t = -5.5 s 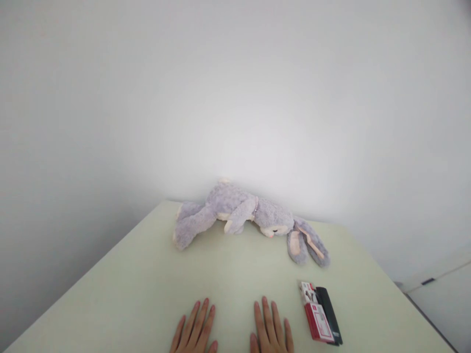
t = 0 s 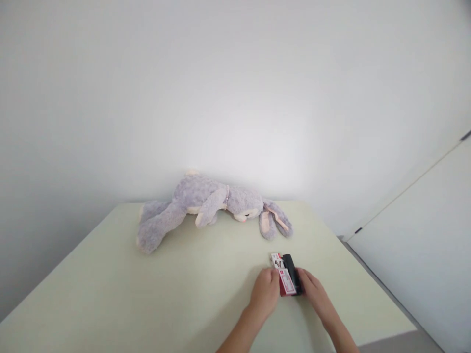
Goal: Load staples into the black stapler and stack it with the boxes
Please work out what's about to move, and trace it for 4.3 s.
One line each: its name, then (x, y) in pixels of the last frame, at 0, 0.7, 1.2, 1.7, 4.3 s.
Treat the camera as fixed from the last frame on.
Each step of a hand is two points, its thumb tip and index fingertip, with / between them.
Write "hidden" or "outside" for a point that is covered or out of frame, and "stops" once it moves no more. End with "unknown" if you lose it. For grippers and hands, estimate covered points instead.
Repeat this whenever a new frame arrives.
black stapler: (292, 274) (224, 296) (231, 298) (231, 296) (233, 292)
small white box with a black picture: (277, 261) (195, 283) (182, 277) stops
pink and white staple box: (287, 281) (205, 306) (170, 287) (158, 298) (149, 305)
pink and white staple box: hidden hidden (195, 309) (195, 309) (216, 338)
left hand: (280, 268)/(282, 279) (208, 305)/(203, 281) (171, 288)/(175, 270) (171, 300)/(168, 287) unknown
right hand: (300, 269)/(296, 271) (223, 294)/(227, 286) (228, 296)/(234, 287) (228, 296)/(235, 284) (220, 324)/(227, 335)

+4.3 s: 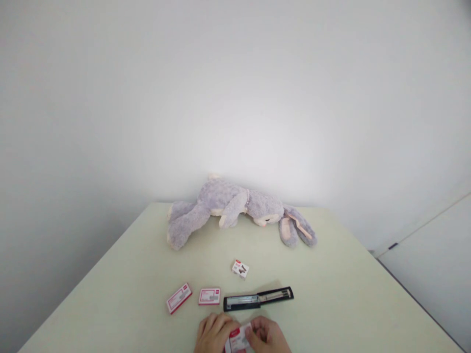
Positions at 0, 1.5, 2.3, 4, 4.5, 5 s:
black stapler: (258, 299) (258, 299) (258, 299) (243, 291) (250, 291) (251, 291)
pink and white staple box: (210, 296) (210, 296) (210, 296) (210, 296) (209, 305) (157, 327)
pink and white staple box: (240, 339) (235, 335) (232, 333) hidden (213, 323) (165, 340)
right hand: (244, 327)/(249, 338) (232, 305)/(228, 306) (251, 341)/(243, 340) (246, 300)/(247, 290) (252, 299)/(256, 293) (254, 298)/(256, 294)

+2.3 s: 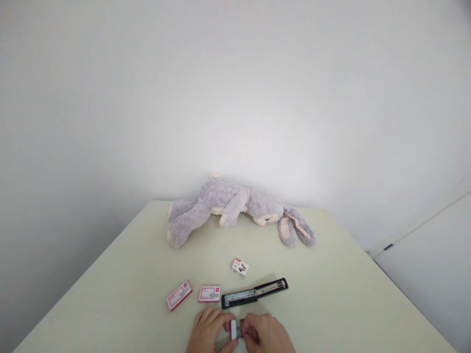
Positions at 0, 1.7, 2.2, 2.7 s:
black stapler: (255, 293) (243, 288) (249, 289) (250, 288)
pink and white staple box: (210, 293) (210, 293) (210, 302) (159, 323)
pink and white staple box: (232, 329) hidden (213, 319) (165, 336)
right hand: (251, 337)/(243, 336) (246, 297)/(247, 288) (252, 296)/(255, 290) (254, 296)/(255, 291)

